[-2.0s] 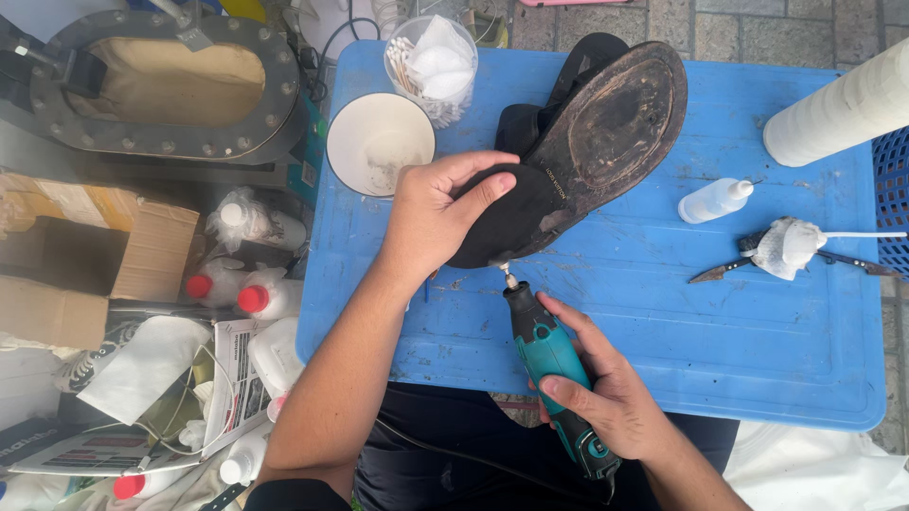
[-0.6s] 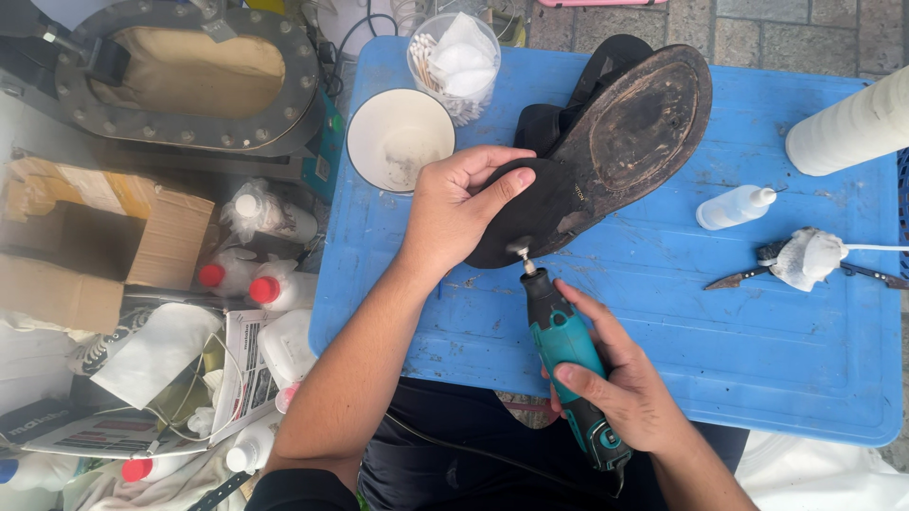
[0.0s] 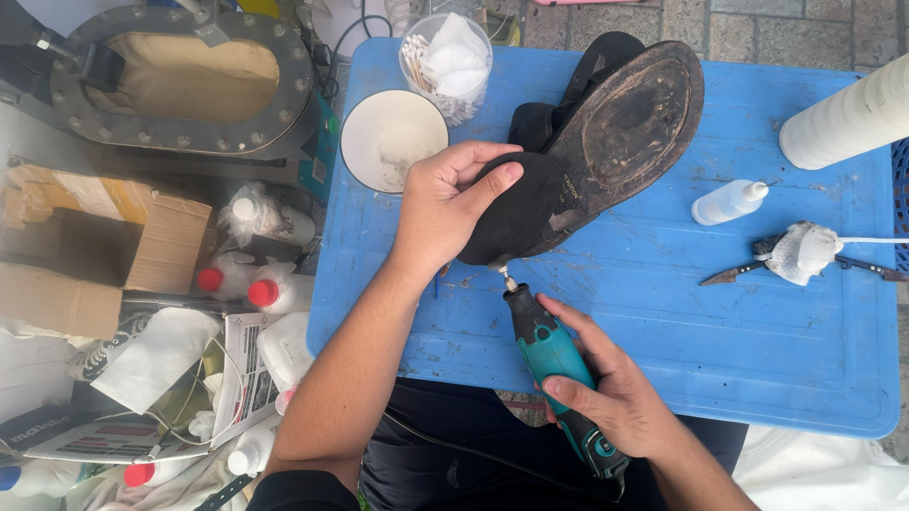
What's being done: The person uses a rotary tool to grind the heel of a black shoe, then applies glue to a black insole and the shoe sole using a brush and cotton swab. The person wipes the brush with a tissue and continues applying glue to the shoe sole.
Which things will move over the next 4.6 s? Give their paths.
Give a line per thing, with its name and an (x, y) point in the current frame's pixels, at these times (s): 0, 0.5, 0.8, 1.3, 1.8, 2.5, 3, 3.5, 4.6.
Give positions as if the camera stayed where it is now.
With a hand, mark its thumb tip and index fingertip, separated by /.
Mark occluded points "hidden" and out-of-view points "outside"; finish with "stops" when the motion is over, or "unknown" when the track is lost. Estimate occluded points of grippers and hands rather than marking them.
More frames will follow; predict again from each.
teal rotary tool: (560, 373) (590, 343) (597, 339) (593, 342) (569, 356) (566, 364) (572, 353) (547, 361) (579, 339)
left hand: (515, 173)/(518, 153) (520, 179)/(527, 162) (522, 182)/(531, 167) (520, 180)/(528, 164) (522, 180)/(527, 165) (511, 179)/(517, 165) stops
right hand: (546, 380)/(544, 302) (578, 347)/(582, 265) (586, 342)/(592, 259) (581, 345)/(588, 262) (553, 359)/(554, 279) (549, 371)/(548, 289) (557, 356)/(560, 274) (528, 367)/(529, 285) (568, 339)/(572, 256)

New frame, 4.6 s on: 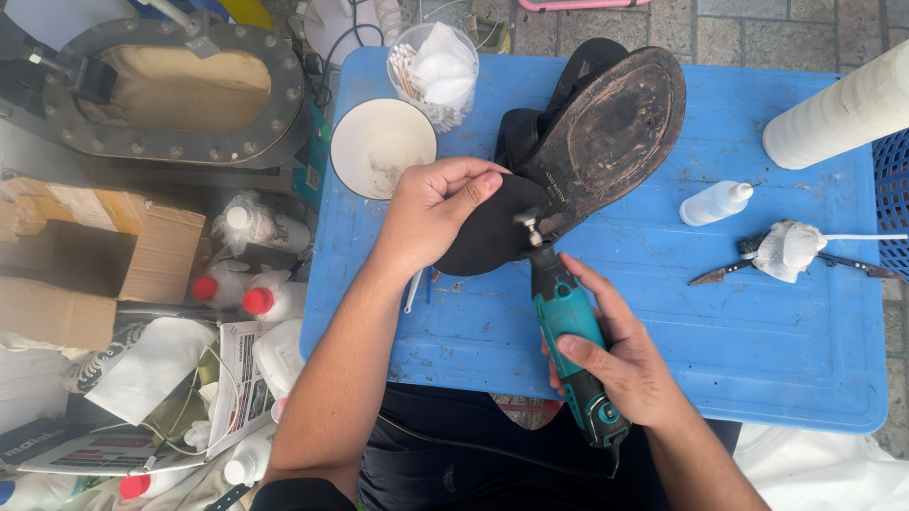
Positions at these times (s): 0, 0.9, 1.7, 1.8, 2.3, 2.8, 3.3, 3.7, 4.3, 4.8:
teal rotary tool: (572, 341) (544, 358) (556, 351) (549, 358) (591, 333) (637, 302) (587, 310) (535, 319) (373, 327) (332, 295)
black rubber heel pad: (490, 226) (491, 227) (491, 227) (491, 226) (491, 232) (525, 316) (473, 311) (473, 311) (473, 311) (513, 323)
left hand: (495, 179)/(505, 176) (494, 179)/(504, 175) (492, 177)/(504, 176) (490, 176)/(504, 177) (497, 181)/(505, 181) (517, 315)/(541, 282) (544, 422)/(527, 355) (484, 419)/(473, 337) (352, 391)/(356, 309) (305, 335)/(332, 275)
right hand: (562, 340)/(564, 260) (526, 366)/(524, 284) (539, 352)/(540, 272) (531, 363)/(531, 280) (583, 337)/(593, 251) (659, 299)/(688, 223) (610, 312)/(610, 263) (554, 327)/(543, 285) (455, 359)/(450, 305) (508, 354)/(516, 300)

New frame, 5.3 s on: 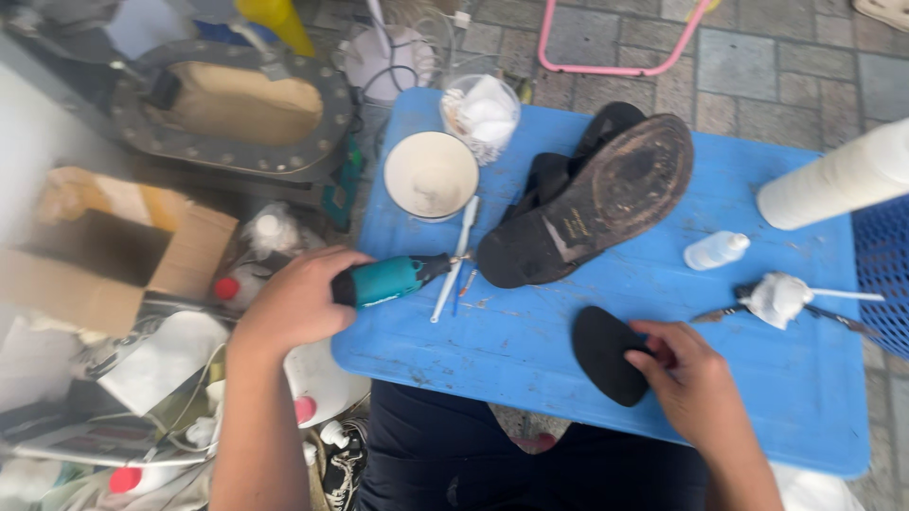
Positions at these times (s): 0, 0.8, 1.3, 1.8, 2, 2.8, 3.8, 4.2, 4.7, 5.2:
black rubber heel pad: (612, 355) (594, 352) stops
small white sponge block: hidden hidden hidden hidden hidden hidden (562, 308) (576, 309) (600, 303) (590, 315)
left hand: (346, 313)/(369, 264) (377, 329)/(377, 263) (403, 320)/(390, 260) (397, 314)/(375, 256) (309, 275)/(302, 258) outside (557, 329)/(552, 298) (565, 335)/(559, 303) (579, 340)/(575, 303) (585, 335)/(580, 310)
right hand: (630, 356)/(639, 324) (612, 330)/(623, 296) (561, 313)/(572, 288) (556, 312)/(564, 293) (546, 311)/(555, 292) (544, 318)/(544, 300) (637, 323)/(649, 308) (588, 314)/(584, 286) (611, 291)/(613, 287) (608, 313)/(605, 302)

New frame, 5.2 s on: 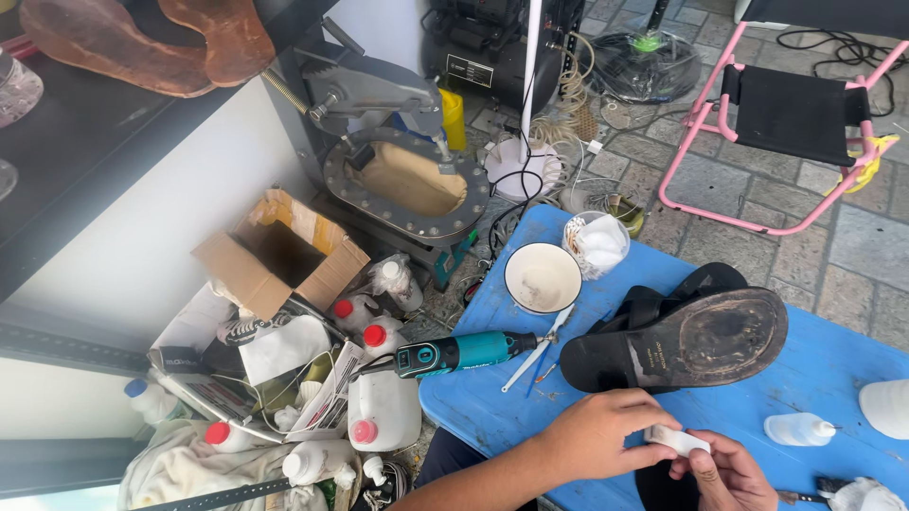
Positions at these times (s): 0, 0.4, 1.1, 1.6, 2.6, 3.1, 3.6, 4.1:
small white sponge block: (677, 441) (679, 449) (692, 452) (720, 466) outside outside outside outside
left hand: (670, 458)/(670, 432) (672, 462)/(672, 440) (680, 466)/(687, 438) (723, 477)/(722, 454) outside outside outside outside
right hand: (696, 448)/(695, 436) (693, 456)/(692, 443) (705, 470)/(713, 443) (722, 495)/(741, 458) outside outside outside/(757, 505) outside

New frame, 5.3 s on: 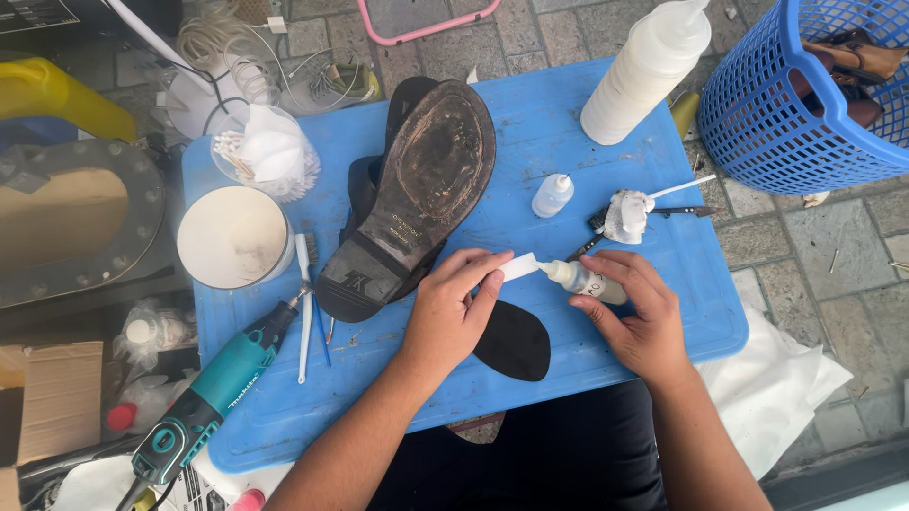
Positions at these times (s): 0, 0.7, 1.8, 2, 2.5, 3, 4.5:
small yellowish glue bottle: (588, 281) (573, 268) (567, 263) (568, 262) (566, 263) (572, 262) (576, 266)
left hand: (501, 274)/(511, 253) (507, 286)/(496, 261) (506, 287)/(494, 266) stops
right hand: (569, 304)/(587, 260) (567, 292)/(576, 255) (570, 283)/(572, 250) (570, 281)/(571, 250) (567, 283)/(566, 252) (571, 280)/(573, 248) (573, 285)/(575, 254)

